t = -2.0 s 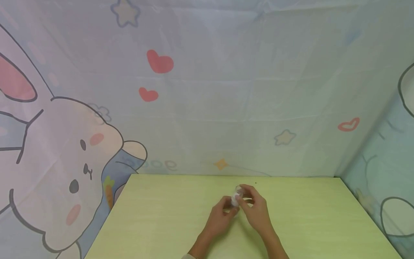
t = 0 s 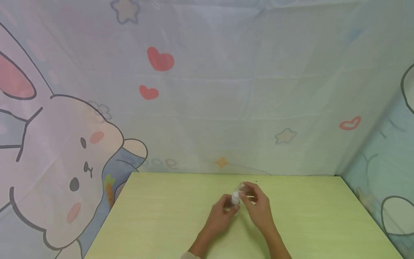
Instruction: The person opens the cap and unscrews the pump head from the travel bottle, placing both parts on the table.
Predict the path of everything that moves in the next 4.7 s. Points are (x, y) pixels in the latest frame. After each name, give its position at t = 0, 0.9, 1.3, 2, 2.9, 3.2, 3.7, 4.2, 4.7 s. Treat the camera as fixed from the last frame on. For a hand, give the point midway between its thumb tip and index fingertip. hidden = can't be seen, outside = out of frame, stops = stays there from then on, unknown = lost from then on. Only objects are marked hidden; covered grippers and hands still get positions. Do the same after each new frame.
clear plastic cap: (243, 188) (246, 187) (247, 187) (249, 187) (248, 189) (247, 190) (246, 194) (246, 198) (244, 203)
right hand: (238, 184) (241, 184) (242, 183) (244, 183) (242, 186) (241, 187) (240, 191) (240, 195) (240, 200)

